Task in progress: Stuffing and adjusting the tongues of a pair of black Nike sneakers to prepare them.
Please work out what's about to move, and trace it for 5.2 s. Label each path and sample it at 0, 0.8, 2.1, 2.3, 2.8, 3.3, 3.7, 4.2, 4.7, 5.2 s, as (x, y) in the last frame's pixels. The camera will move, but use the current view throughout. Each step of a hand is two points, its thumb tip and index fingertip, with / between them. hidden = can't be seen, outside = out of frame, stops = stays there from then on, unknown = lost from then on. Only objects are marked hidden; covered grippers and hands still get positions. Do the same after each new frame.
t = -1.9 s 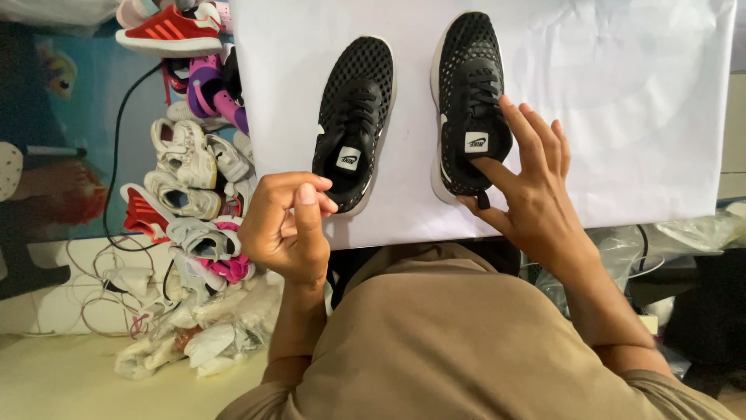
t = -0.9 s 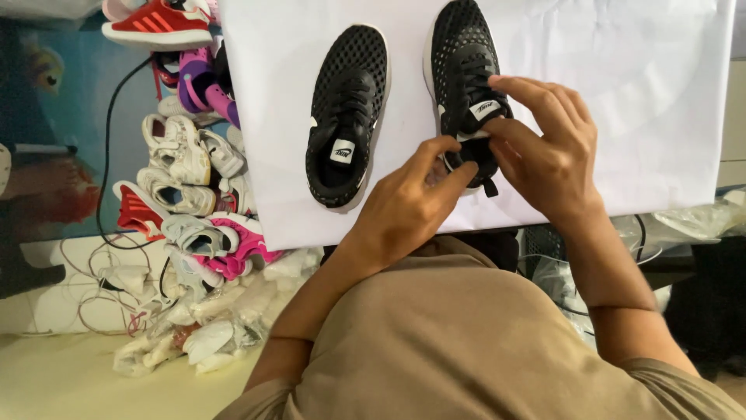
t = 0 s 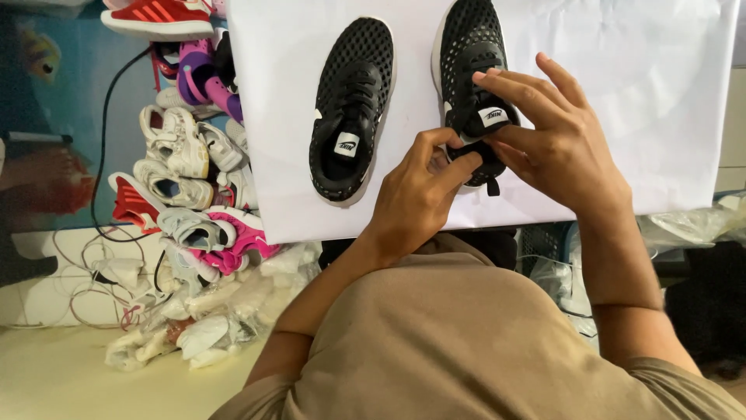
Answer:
black Nike mesh sneaker: (473, 91) (473, 89) (468, 81) (471, 82) (470, 84) (471, 83) (497, 88) (481, 122) (475, 108) (465, 84)
left hand: (462, 175)/(479, 158) (463, 174)/(476, 157) (459, 161)/(473, 153) (464, 148)/(464, 130) (452, 117)/(449, 99) (447, 134)/(446, 103) (472, 163)/(462, 132) (473, 89)/(462, 78) (472, 72)/(459, 62) (437, 67)/(395, 20)
right hand: (483, 127)/(492, 140) (489, 122)/(473, 121) (492, 186)/(468, 115) (515, 107)/(534, 69) (486, 108)/(502, 76) (495, 123)/(501, 68) (501, 116)/(498, 88) (486, 157)/(477, 107) (490, 146)/(474, 107) (474, 146)/(500, 58)

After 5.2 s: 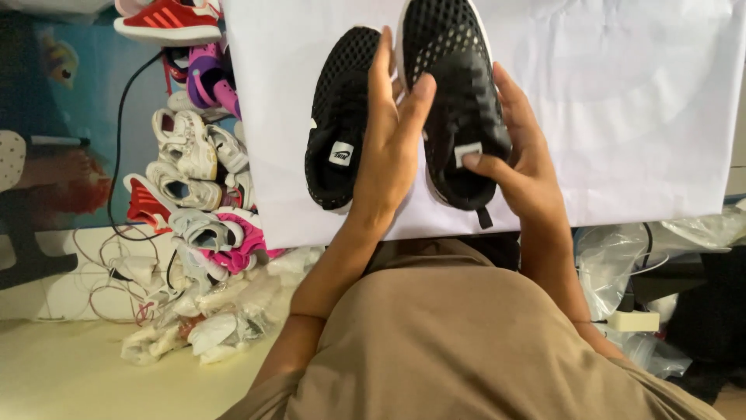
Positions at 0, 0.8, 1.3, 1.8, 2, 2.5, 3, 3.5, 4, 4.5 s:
left hand: (424, 81)/(386, 32) (436, 120)/(436, 116) (462, 120)/(459, 105) (458, 115)/(454, 100) (456, 114)/(455, 103) (459, 111)/(458, 99) (459, 113)/(454, 101) (459, 116)/(457, 103) (457, 119)/(455, 101) (454, 116)/(449, 101)
right hand: (467, 156)/(493, 67) (463, 124)/(487, 66) (469, 121)/(485, 133) (461, 132)/(466, 130) (492, 132)/(461, 118) (466, 107)/(471, 116) (459, 146)/(463, 127) (483, 145)/(508, 47) (486, 133)/(474, 37) (442, 122)/(453, 64)

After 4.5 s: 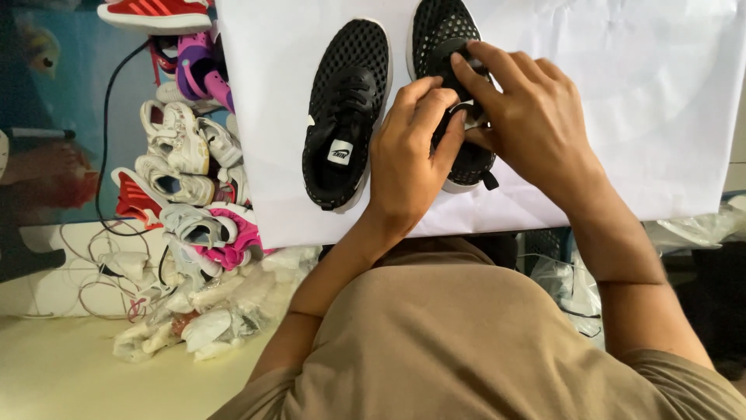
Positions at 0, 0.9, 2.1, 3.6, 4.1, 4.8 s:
black Nike mesh sneaker: (451, 86) (460, 88) (461, 89) (467, 88) stops
left hand: (458, 112)/(453, 97) (451, 123)/(461, 104) (449, 131)/(479, 109) (451, 122)/(435, 118) (450, 122)/(432, 124) (445, 113)/(440, 94)
right hand: (444, 118)/(456, 58) (479, 109)/(481, 76) (475, 127)/(495, 56) (466, 131)/(455, 126) (499, 94)/(502, 86) (484, 93)/(493, 82)

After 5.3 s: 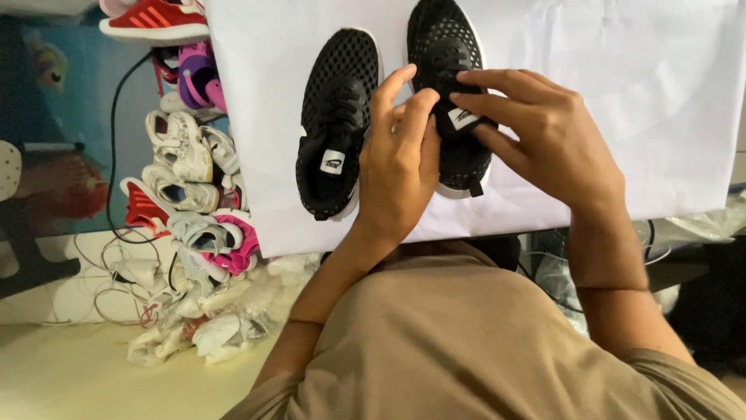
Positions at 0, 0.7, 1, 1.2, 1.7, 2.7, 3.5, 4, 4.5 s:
left hand: (423, 118)/(438, 101) (436, 119)/(430, 138) (426, 122)/(427, 134) (441, 118)/(428, 132) (419, 128)/(423, 146) (435, 131)/(428, 140) (422, 139)/(418, 102) (420, 131)/(422, 92) (419, 129)/(422, 82)
right hand: (477, 120)/(456, 99) (488, 130)/(459, 93) (488, 123)/(464, 91) (481, 129)/(466, 93) (466, 137)/(464, 80) (460, 122)/(466, 64) (444, 138)/(467, 68) (484, 132)/(469, 81) (470, 124)/(481, 57)

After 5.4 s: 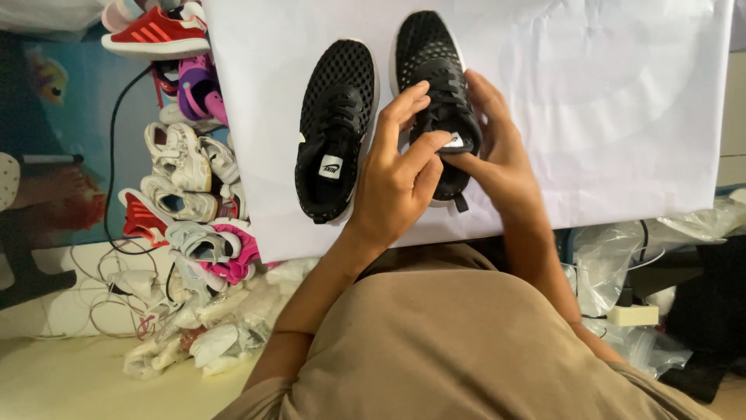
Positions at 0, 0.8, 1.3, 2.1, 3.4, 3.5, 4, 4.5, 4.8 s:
left hand: (426, 145)/(447, 139) (419, 144)/(431, 149) (423, 154)/(430, 120) (428, 168)/(392, 117) (427, 161)/(403, 111) (427, 160)/(402, 109) (427, 152)/(419, 103) (429, 149)/(425, 98) (431, 147)/(428, 95)
right hand: (442, 148)/(468, 76) (480, 139)/(462, 140) (479, 130)/(493, 126) (441, 151)/(451, 64) (437, 142)/(455, 64) (452, 143)/(454, 69) (463, 147)/(465, 95) (459, 144)/(468, 94) (458, 144)/(469, 94)

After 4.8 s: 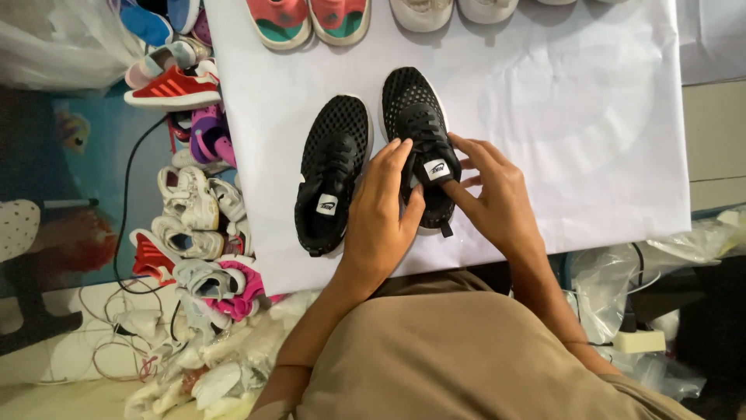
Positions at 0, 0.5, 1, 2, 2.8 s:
left hand: (418, 184)/(412, 140) (409, 177)/(409, 143) (406, 182)/(414, 152) (397, 173)/(412, 169) (415, 183)/(416, 170)
right hand: (444, 179)/(450, 136) (442, 175)/(450, 138) (444, 181)/(451, 147) (463, 174)/(452, 144) (462, 167)/(460, 138)

